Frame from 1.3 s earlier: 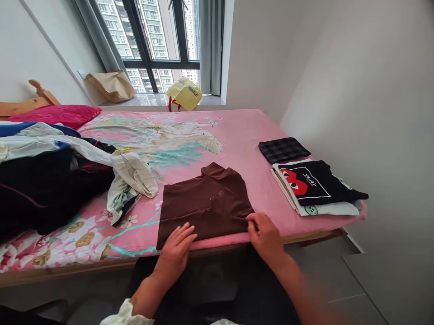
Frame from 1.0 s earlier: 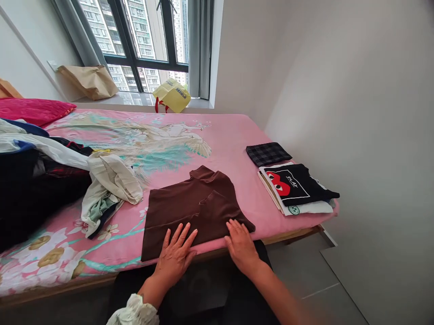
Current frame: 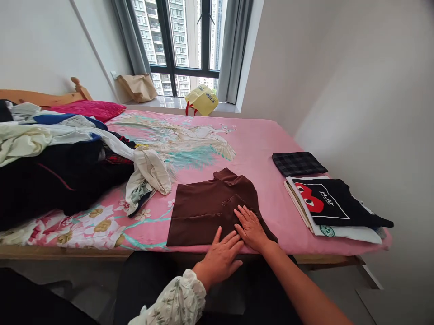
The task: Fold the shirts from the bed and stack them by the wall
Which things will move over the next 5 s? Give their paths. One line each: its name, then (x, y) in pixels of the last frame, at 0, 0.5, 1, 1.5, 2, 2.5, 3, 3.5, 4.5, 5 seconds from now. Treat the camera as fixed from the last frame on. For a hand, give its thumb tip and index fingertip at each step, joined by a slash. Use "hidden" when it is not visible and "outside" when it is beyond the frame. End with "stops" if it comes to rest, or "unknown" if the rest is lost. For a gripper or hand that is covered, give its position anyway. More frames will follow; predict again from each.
brown T-shirt: (216, 210) (215, 212) (211, 215) (212, 218) (217, 213) (212, 221) (215, 217) stops
left hand: (240, 263)/(246, 242) (186, 239)/(191, 224) (179, 214)/(180, 206) (182, 190)/(183, 185) (177, 194)/(182, 194) (177, 218)/(187, 211) (235, 228)/(235, 211) (218, 225)/(212, 210) (240, 220)/(241, 222) (243, 230)/(246, 220)
right hand: (237, 225)/(234, 211) (237, 225)/(234, 212) (236, 199)/(234, 195) (226, 179)/(226, 169) (234, 175)/(233, 174) (248, 215)/(239, 210) (245, 198)/(239, 195) (250, 227)/(242, 220) (250, 189)/(251, 196) (253, 189)/(251, 190)

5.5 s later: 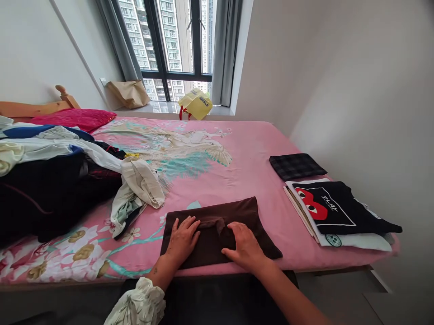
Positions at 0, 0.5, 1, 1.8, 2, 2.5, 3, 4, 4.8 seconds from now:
brown T-shirt: (216, 233) (214, 234) (216, 235) (210, 238) (211, 237) (210, 236) (208, 235) (256, 228) (236, 228)
left hand: (197, 231)/(201, 221) (231, 229)/(231, 230) (202, 241)/(204, 226) unknown
right hand: (228, 243)/(228, 227) (237, 232)/(232, 232) (230, 221)/(240, 207) (212, 231)/(212, 217) (210, 232)/(212, 217) (210, 232)/(212, 217) (210, 231)/(214, 214) (270, 292)/(262, 288) (237, 219)/(240, 206)

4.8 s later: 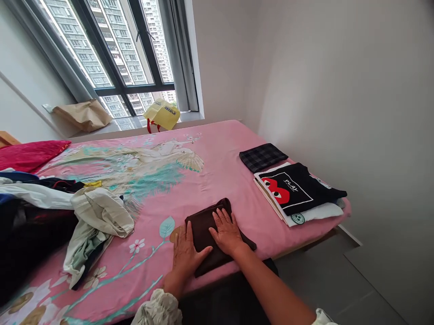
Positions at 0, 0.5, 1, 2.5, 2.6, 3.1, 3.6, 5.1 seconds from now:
brown T-shirt: (212, 237) (217, 237) (207, 234) (206, 240) (206, 239) (208, 239) (207, 243) (208, 248)
left hand: (208, 245)/(191, 222) (211, 224)/(213, 221) (208, 272)/(219, 249) (232, 265)/(236, 246) (232, 266)/(236, 247) (194, 271)/(191, 251) (200, 305)/(198, 290) (185, 295)/(184, 299)
right hand: (211, 227)/(214, 213) (216, 220)/(215, 210) (232, 234)/(230, 223) (224, 214)/(226, 218) (222, 210)/(224, 214) (232, 225)/(234, 224) (235, 257)/(237, 255) (237, 260)/(242, 264)

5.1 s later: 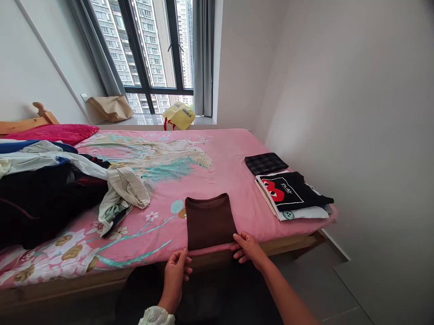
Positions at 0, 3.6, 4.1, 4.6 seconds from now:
brown T-shirt: (210, 222) hidden hidden (291, 189)

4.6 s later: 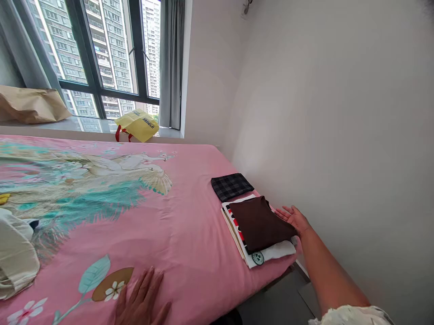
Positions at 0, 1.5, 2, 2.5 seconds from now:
brown T-shirt: (260, 224) (250, 231) stops
cream shirt with green and lilac sleeves: (16, 253) (16, 253) (14, 283) outside
left hand: (165, 303)/(161, 274) outside/(76, 299) outside outside
right hand: (290, 204)/(284, 205) (162, 285)/(169, 267) (163, 280)/(167, 265) (154, 324)/(152, 314)

